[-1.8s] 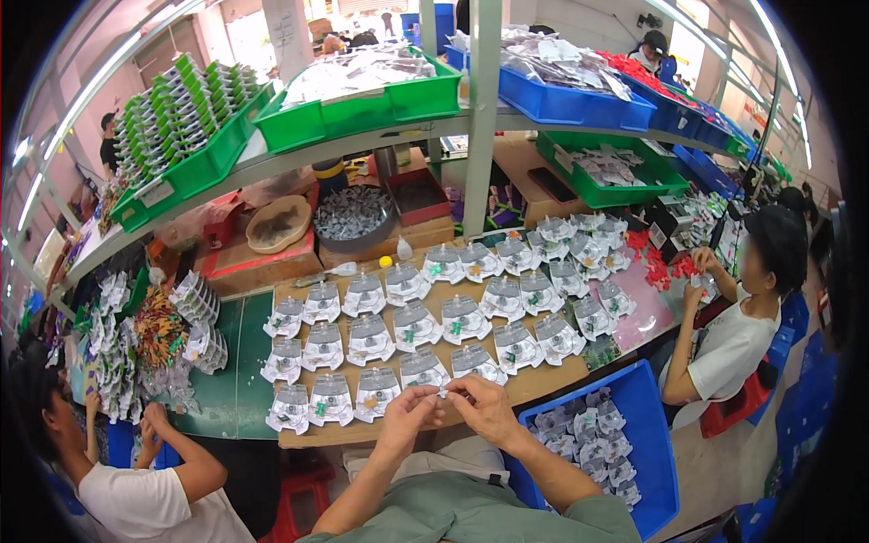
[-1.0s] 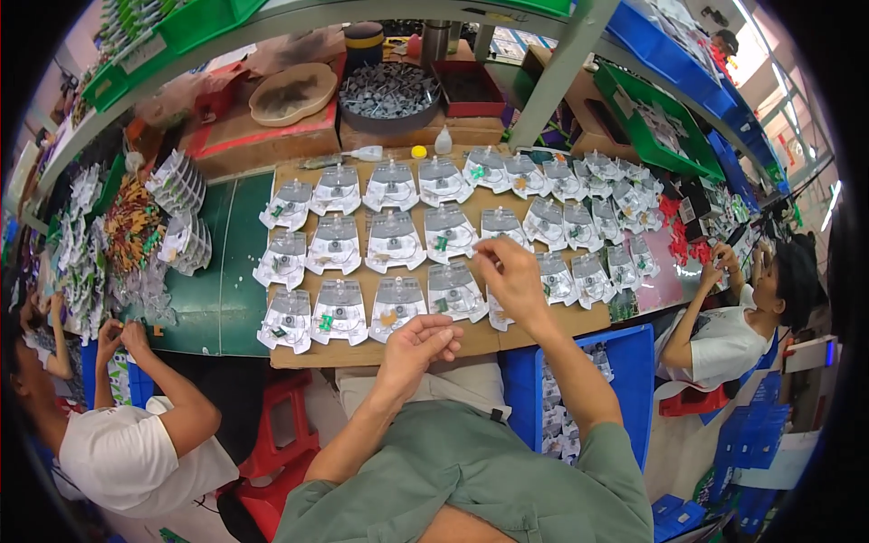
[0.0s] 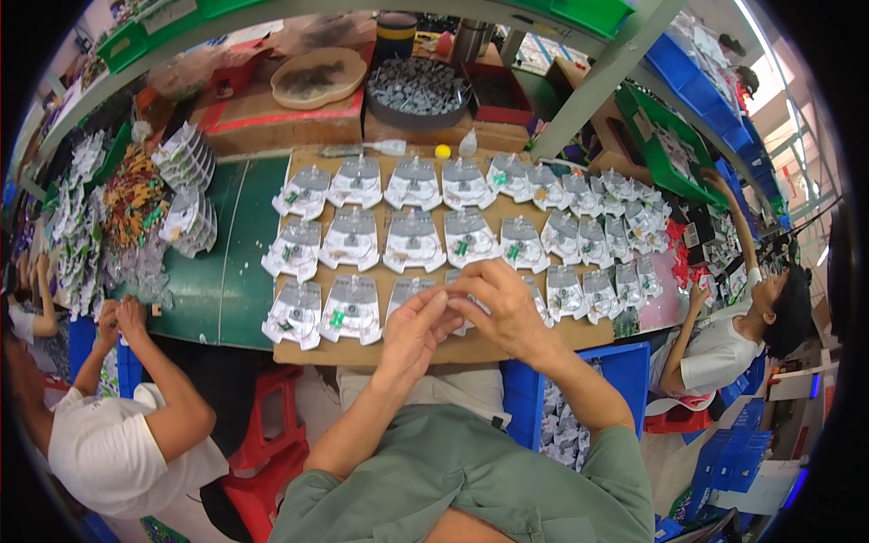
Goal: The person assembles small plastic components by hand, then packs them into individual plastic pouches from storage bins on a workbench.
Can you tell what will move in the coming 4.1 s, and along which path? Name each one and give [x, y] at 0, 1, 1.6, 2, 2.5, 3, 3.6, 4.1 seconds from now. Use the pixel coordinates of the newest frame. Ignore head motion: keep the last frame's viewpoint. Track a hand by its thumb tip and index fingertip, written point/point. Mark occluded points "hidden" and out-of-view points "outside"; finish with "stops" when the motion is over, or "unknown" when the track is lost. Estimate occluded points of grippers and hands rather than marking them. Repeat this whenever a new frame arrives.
left hand: [440, 296]/[449, 288] [445, 318]/[458, 309] [443, 326]/[456, 318] [443, 324]/[457, 314] [445, 306]/[459, 299] [426, 229]/[449, 230] [420, 272]/[432, 263] [425, 289]/[442, 279]
right hand: [463, 301]/[458, 286] [473, 192]/[479, 192] [512, 96]/[515, 93] [486, 103]/[485, 97] [510, 83]/[508, 77] [435, 260]/[433, 237] [431, 298]/[420, 263] [435, 279]/[432, 259]

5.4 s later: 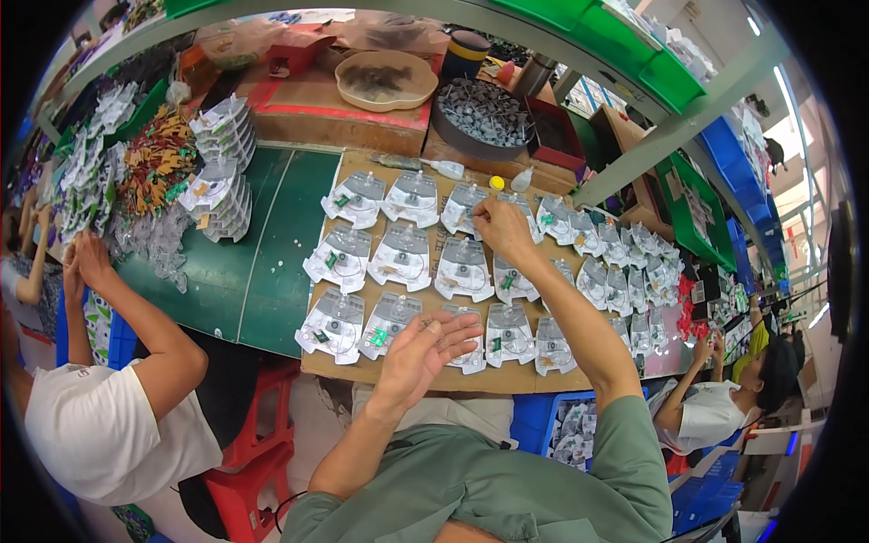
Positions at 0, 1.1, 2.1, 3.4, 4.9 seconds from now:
bunch of small metal pins: [441, 333] [443, 321] [441, 358] [457, 341] [454, 389]
left hand: [436, 323]/[456, 316] [440, 313]/[448, 305] [437, 350]/[452, 341] [450, 334]/[454, 328] [455, 385]/[460, 380]
right hand: [479, 218]/[478, 213] [459, 335]/[456, 314] [467, 277]/[473, 277] [480, 344]/[476, 334] [477, 370]/[481, 356]

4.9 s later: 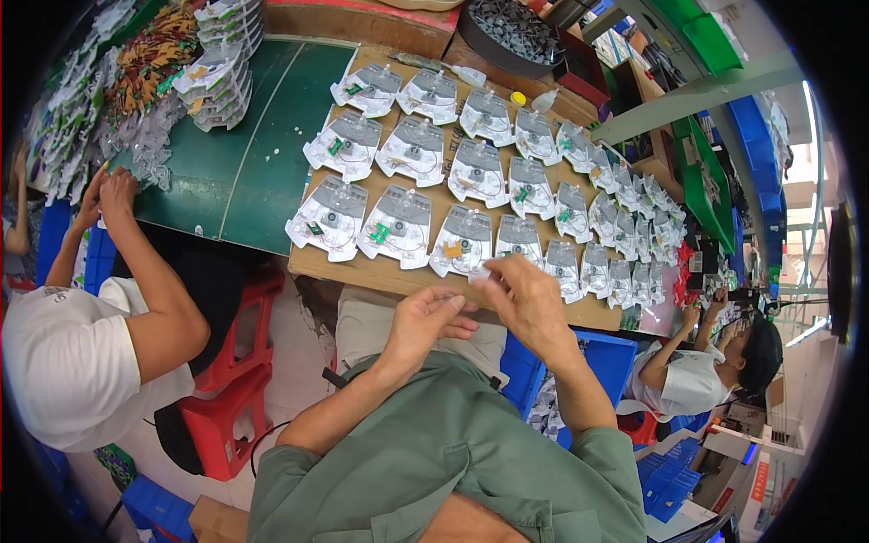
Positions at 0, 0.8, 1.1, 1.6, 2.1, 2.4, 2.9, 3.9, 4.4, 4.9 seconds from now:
bunch of small metal pins: [456, 304] [400, 284] [396, 281] [400, 279] [399, 279] [419, 280] [424, 276] [407, 272] [407, 276] [415, 238]
left hand: [458, 299]/[463, 295] [393, 279]/[407, 272] [391, 278]/[404, 267] [394, 275]/[407, 266] [392, 276]/[406, 263] [411, 284]/[423, 266] [417, 281]/[430, 270] [403, 265]/[416, 287] [401, 268]/[419, 284] [415, 233]/[435, 250]
right hand: [485, 284]/[491, 269] [428, 256]/[423, 244] [415, 244]/[405, 232] [410, 244]/[405, 232] [416, 242]/[408, 228] [432, 269]/[440, 295] [437, 274]/[436, 284] [440, 162]/[435, 151] [429, 169]/[421, 160] [432, 242]/[430, 227]

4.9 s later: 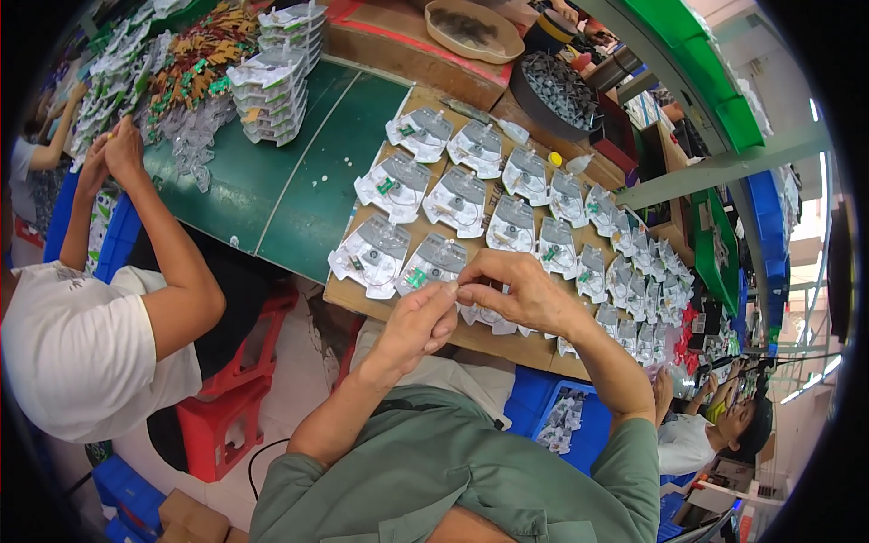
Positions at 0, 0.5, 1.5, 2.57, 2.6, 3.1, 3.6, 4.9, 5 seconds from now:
bunch of small metal pins: [451, 289] [451, 282] hidden [441, 270] [441, 270] [407, 286] [410, 285] hidden hidden
left hand: [452, 285]/[467, 302] [442, 275]/[460, 280] [425, 246]/[452, 230] [429, 269]/[449, 251] [428, 270]/[447, 251] [407, 282]/[412, 278] [408, 293]/[416, 276] [324, 274]/[324, 260] [325, 255]/[319, 235]
right hand: [468, 296]/[467, 281] [500, 159]/[497, 152] [470, 238]/[468, 219] [456, 275]/[453, 270] [456, 273]/[452, 269] [442, 143]/[440, 134] [427, 148]/[426, 141] [404, 200]/[400, 195] [405, 204]/[403, 197]

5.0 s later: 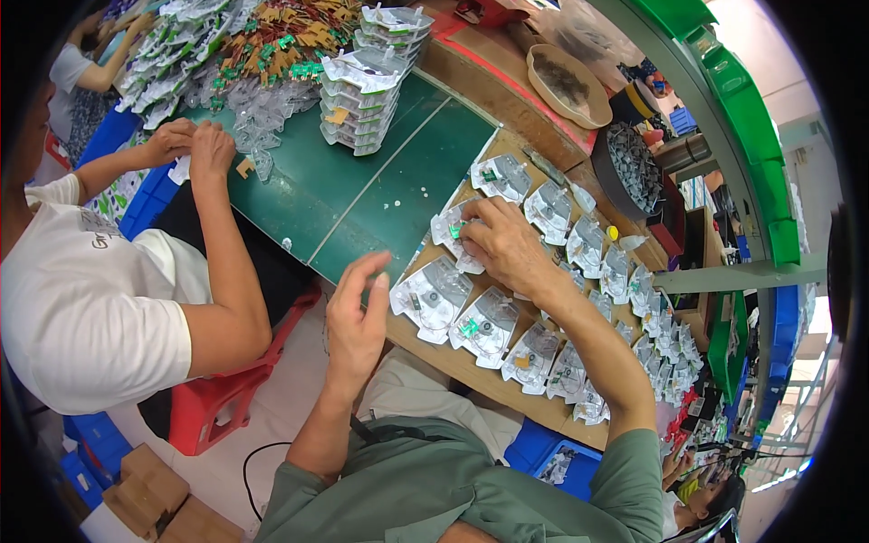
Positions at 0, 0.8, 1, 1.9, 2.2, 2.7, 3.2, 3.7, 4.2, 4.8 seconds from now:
left hand: [385, 280]/[381, 256] [405, 269]/[404, 240] [384, 286]/[381, 257] [515, 364]/[521, 357] [552, 363]/[557, 351] [557, 297]/[566, 285] [537, 331]/[542, 324] [482, 341]/[496, 332] [414, 385]/[419, 381] [405, 375]/[415, 373]
right hand: [473, 244]/[471, 236] [641, 217]/[644, 208] [674, 219]/[675, 216] [655, 205]/[655, 205] [672, 218]/[669, 215] [576, 320]/[571, 301] [549, 345]/[547, 333] [584, 381]/[578, 371] [435, 419]/[433, 412] [435, 418]/[433, 407]

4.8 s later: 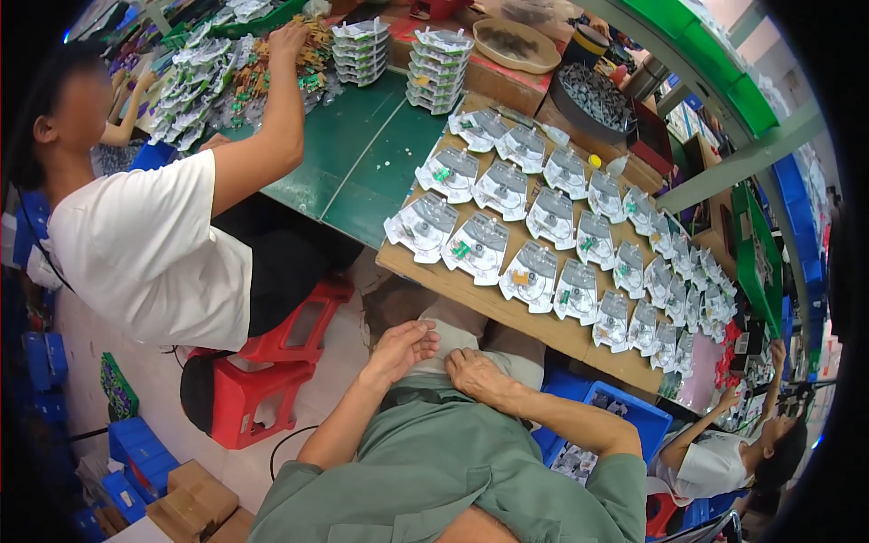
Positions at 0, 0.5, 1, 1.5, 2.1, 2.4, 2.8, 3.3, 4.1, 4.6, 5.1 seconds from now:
white plastic shell with dark circuit board: [421, 225] [421, 225] [421, 225] [421, 225] [421, 225] [421, 225] [421, 225] [421, 225] [512, 209] [679, 365] [714, 367]
white plastic shell with gray top: [684, 353] [684, 353] [684, 353] [684, 353] [684, 353] [684, 353] [684, 353] [672, 352] [720, 336] [732, 337] [732, 337]
left hand: [423, 326]/[434, 325] [395, 270]/[408, 266] [406, 267]/[417, 262] [403, 266]/[415, 260] [581, 227]/[580, 225] [638, 120]/[636, 112] [506, 165]/[508, 155] [347, 208]/[344, 195] [517, 219]/[505, 179] [683, 384]/[688, 362] [606, 370]/[607, 341]
right hand: [460, 373]/[457, 362] [441, 233]/[443, 225] [431, 238]/[428, 230] [424, 238]/[420, 224] [590, 302]/[592, 296] [623, 375]/[624, 374] [652, 389]/[654, 388] [679, 373]/[680, 371] [726, 357]/[725, 358] [687, 386]/[689, 382] [699, 370]/[701, 371]

